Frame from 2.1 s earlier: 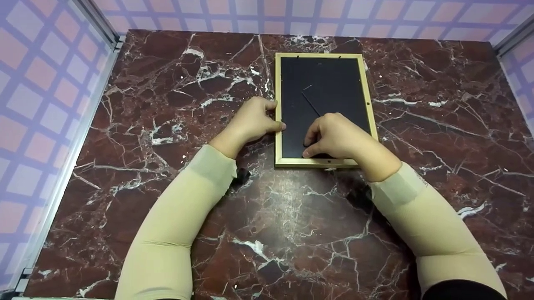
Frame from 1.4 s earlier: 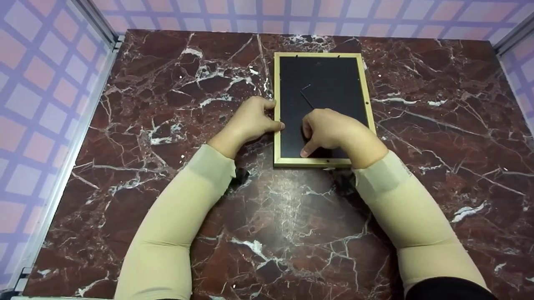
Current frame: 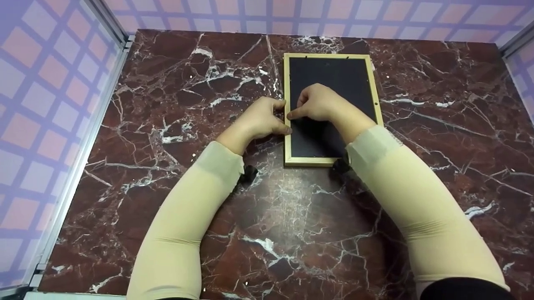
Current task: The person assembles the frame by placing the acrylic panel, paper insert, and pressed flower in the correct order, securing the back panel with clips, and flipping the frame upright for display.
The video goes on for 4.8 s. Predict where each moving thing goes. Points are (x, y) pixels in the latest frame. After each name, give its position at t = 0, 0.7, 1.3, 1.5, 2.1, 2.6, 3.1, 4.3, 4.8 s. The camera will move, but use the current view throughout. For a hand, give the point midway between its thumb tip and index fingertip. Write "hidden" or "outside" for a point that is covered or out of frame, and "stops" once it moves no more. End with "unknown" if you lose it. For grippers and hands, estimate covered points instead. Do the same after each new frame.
left hand: (287, 115) (287, 116) (289, 115) (292, 122) (293, 118) (293, 118) (293, 118) (297, 124) (296, 124)
right hand: (291, 112) (296, 114) (299, 107) (304, 91) (300, 75) (300, 76) (301, 73) (318, 73) (318, 75)

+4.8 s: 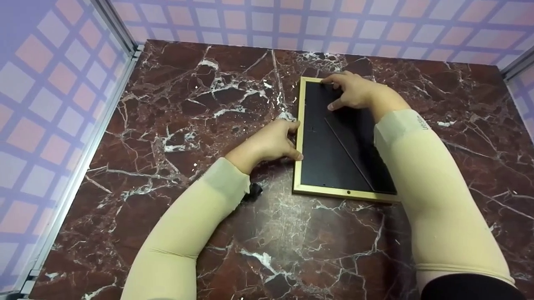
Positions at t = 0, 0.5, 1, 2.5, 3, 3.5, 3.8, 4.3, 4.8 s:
right hand: (321, 91) (322, 92) (322, 92) (372, 92) (368, 97) stops

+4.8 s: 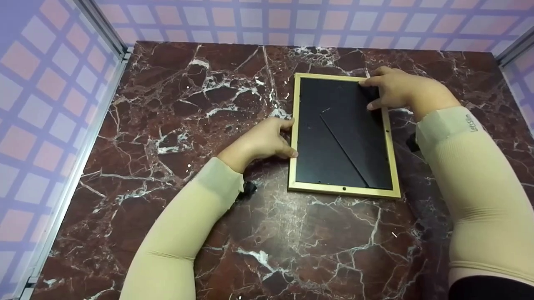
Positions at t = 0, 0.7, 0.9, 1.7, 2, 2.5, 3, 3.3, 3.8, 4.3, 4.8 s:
wooden picture frame with pressed flowers and black back stand: (342, 132) (342, 132) (342, 132) (342, 132) (342, 132) (340, 132) (338, 129) (340, 118) (342, 102) (347, 86) (349, 70)
left hand: (293, 135) (294, 135) (294, 135) (297, 133) (293, 132) (293, 128) (292, 125) (290, 116) (287, 104) (286, 94) (282, 86)
right hand: (361, 92) (360, 87) (358, 89) (339, 126) (338, 128) (336, 127) (335, 123) (337, 114) (339, 100) (343, 89) (343, 85)

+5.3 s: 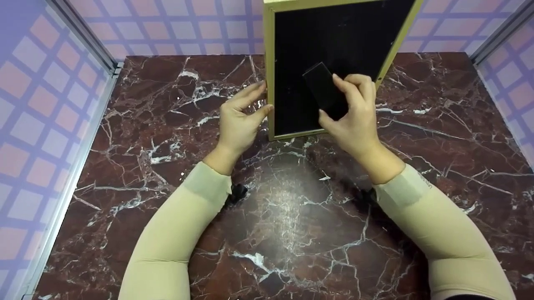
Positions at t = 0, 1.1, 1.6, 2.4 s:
wooden picture frame with pressed flowers and black back stand: (330, 75) (336, 81) (337, 84) (346, 84)
left hand: (267, 93) (269, 95) (270, 95) (277, 100)
right hand: (325, 90) (398, 49) (441, 11) (446, 28)

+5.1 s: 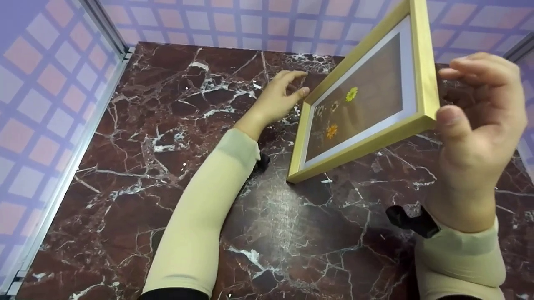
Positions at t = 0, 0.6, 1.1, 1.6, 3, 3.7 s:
wooden picture frame with pressed flowers and black back stand: (353, 104) (353, 103) (354, 103) (352, 97) (344, 77) hidden
left hand: (305, 79) (313, 86) (308, 91) (293, 93) (273, 90) unknown
right hand: (443, 86) (424, 101) (432, 99) (447, 81) (422, 54) unknown

